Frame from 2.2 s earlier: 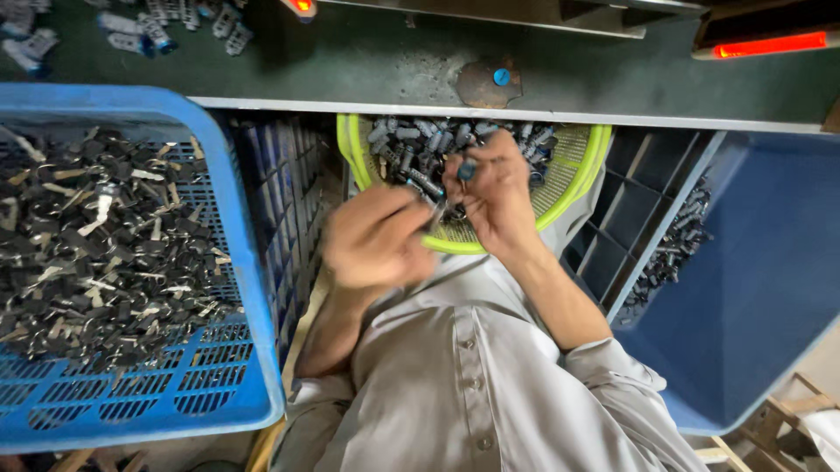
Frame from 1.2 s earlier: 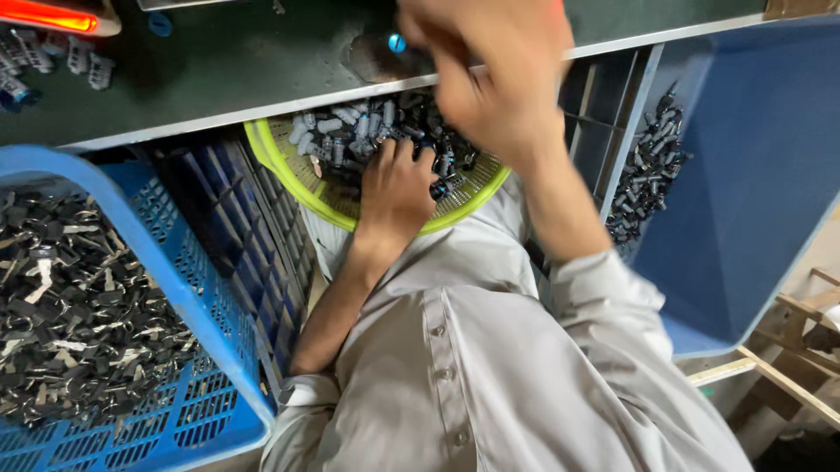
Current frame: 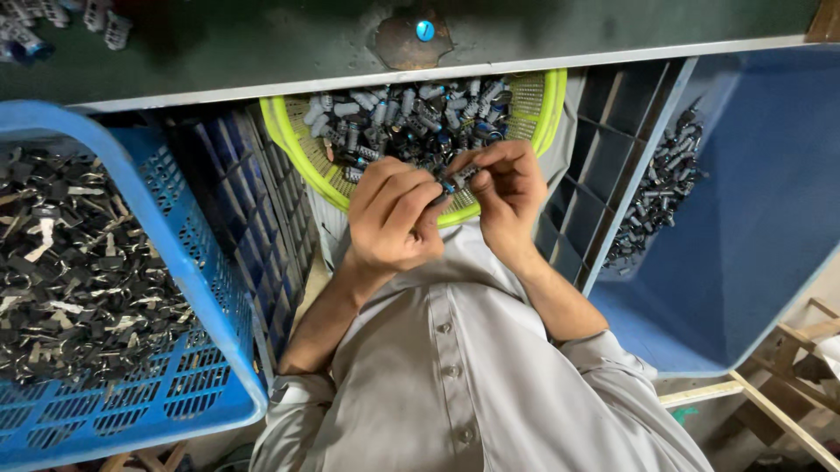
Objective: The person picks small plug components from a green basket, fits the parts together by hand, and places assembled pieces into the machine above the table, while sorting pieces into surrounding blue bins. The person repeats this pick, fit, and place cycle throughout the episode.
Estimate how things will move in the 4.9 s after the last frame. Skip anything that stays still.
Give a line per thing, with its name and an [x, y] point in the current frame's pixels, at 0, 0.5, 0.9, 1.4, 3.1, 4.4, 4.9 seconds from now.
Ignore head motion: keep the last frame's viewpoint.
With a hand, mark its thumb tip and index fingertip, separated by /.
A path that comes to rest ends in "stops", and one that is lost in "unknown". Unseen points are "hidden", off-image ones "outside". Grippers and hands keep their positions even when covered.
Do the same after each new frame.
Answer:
gray lock cylinder with blue cap: [458, 180] [459, 171] [453, 74] hidden hidden hidden hidden
black-headed key: [434, 197] [423, 202] [369, 179] [373, 183] hidden hidden hidden
gray lock cylinder with blue cap: hidden hidden hidden hidden hidden [450, 165] [461, 3]
black-headed key: hidden hidden hidden hidden hidden [401, 196] [368, 172]
left hand: [436, 195]/[434, 188] [423, 213]/[437, 204] [364, 176]/[370, 173] [354, 197]/[348, 181] [446, 176]/[449, 162] [414, 201]/[430, 179] [369, 173]/[377, 164]
right hand: [474, 174]/[486, 165] [458, 174]/[472, 160] [467, 70]/[497, 54] outside [450, 28]/[422, 17] [449, 171]/[470, 154] [460, 10]/outside

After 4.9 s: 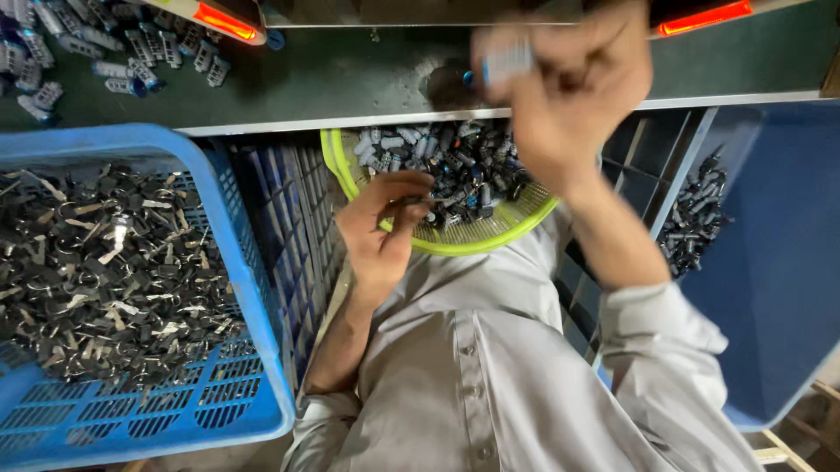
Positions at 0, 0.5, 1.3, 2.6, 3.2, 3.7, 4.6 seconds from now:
black-headed key: [411, 202] [382, 237] hidden hidden hidden hidden hidden
black-headed key: hidden hidden hidden hidden hidden [443, 207] [419, 208]
left hand: [412, 203]/[419, 195] [374, 213]/[393, 212] [412, 211]/[422, 186] [471, 210]/[483, 197] [457, 197]/[464, 195] [466, 210]/[462, 195] [403, 209]/[398, 199]

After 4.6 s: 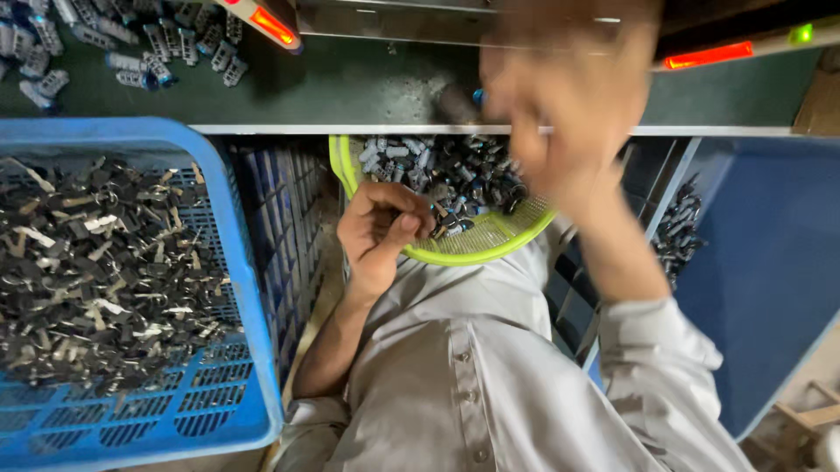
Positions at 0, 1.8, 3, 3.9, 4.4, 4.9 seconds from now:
gray lock cylinder with blue cap: hidden hidden [460, 164] outside stops
left hand: [407, 218]/[402, 208] [518, 197]/[526, 168] [436, 180]/[435, 173] [423, 175]/[430, 191] [411, 197]/[399, 181] [395, 204]/[406, 192]

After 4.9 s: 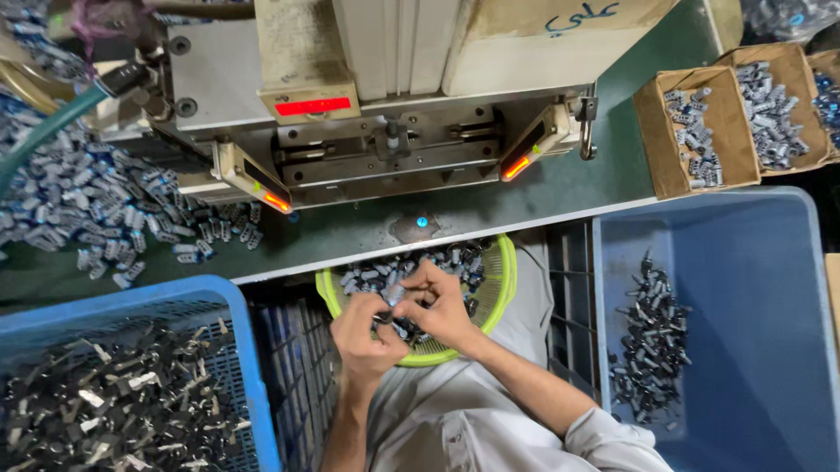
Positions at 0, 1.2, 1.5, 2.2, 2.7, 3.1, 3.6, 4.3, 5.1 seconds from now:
gray lock cylinder with blue cap: [395, 294] [389, 131] [389, 131] hidden hidden hidden hidden hidden hidden
gray lock cylinder with blue cap: hidden hidden hidden [403, 294] [423, 171] [397, 142] [397, 142] hidden hidden
black-headed key: hidden hidden hidden [386, 312] [371, 301] [374, 328] hidden hidden hidden
gray lock cylinder with blue cap: hidden hidden hidden hidden hidden hidden [408, 289] [415, 171] hidden
left hand: [378, 318]/[383, 305] [412, 311]/[412, 290] [396, 291]/[386, 281] [383, 312]/[386, 302] [379, 304]/[375, 295] [356, 317]/[370, 318] [393, 300]/[387, 297] [258, 350]/[303, 324] [399, 307]/[398, 302]
right hand: [396, 295]/[406, 277] [403, 253]/[395, 246] [393, 316]/[390, 288] [399, 294]/[405, 277] [432, 172]/[428, 157] [422, 190]/[412, 185] [415, 292]/[421, 281] [424, 173]/[428, 166] [415, 301]/[427, 281]

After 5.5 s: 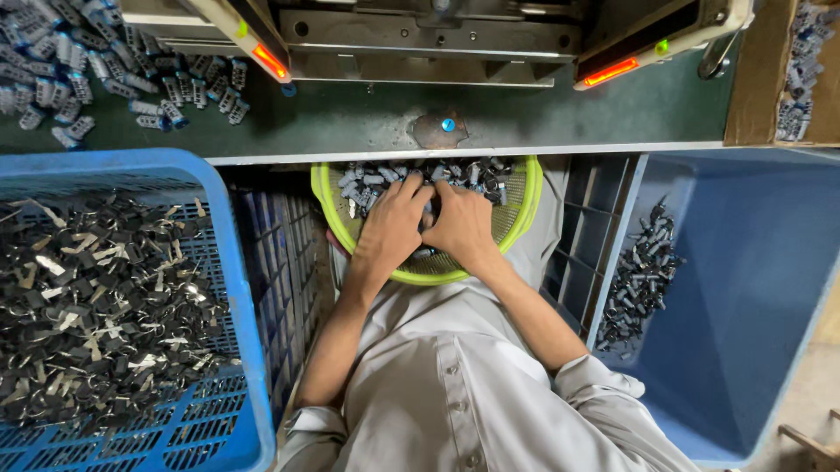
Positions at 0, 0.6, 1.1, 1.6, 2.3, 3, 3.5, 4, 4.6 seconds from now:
gray lock cylinder with blue cap: hidden [432, 219] [457, 154] [445, 2] hidden hidden hidden hidden hidden
black-headed key: hidden [402, 234] [398, 230] [381, 235] hidden hidden hidden hidden hidden
left hand: [419, 215]/[431, 192] [416, 228]/[410, 221] [386, 229]/[391, 216] [359, 221]/[379, 225] [405, 232]/[397, 223] [412, 222]/[411, 209] [438, 239]/[438, 227] [409, 235]/[419, 219] [433, 244]/[439, 225]
right hand: [425, 213]/[434, 193] [437, 212]/[439, 203] [452, 155]/[483, 146] [484, 42]/[466, 34] [429, 201]/[446, 184] unknown

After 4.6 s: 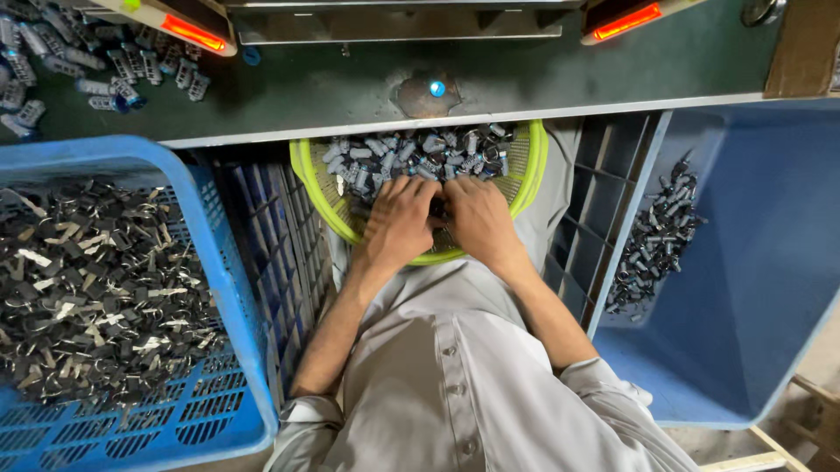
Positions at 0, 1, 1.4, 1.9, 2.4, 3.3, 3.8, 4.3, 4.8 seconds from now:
gray lock cylinder with blue cap: hidden [435, 184] [441, 146] hidden hidden hidden hidden hidden hidden
black-headed key: hidden [415, 216] [387, 231] [394, 207] [384, 218] hidden hidden hidden hidden
left hand: [431, 214]/[436, 194] [419, 214]/[417, 200] [386, 237]/[384, 229] [391, 211]/[391, 207] [368, 211]/[368, 213] [180, 353]/[192, 343] [431, 210]/[429, 194] [422, 207]/[430, 199] [393, 209]/[408, 185]
right hand: [445, 210]/[448, 197] [429, 189]/[452, 171] [432, 164]/[460, 135] unknown

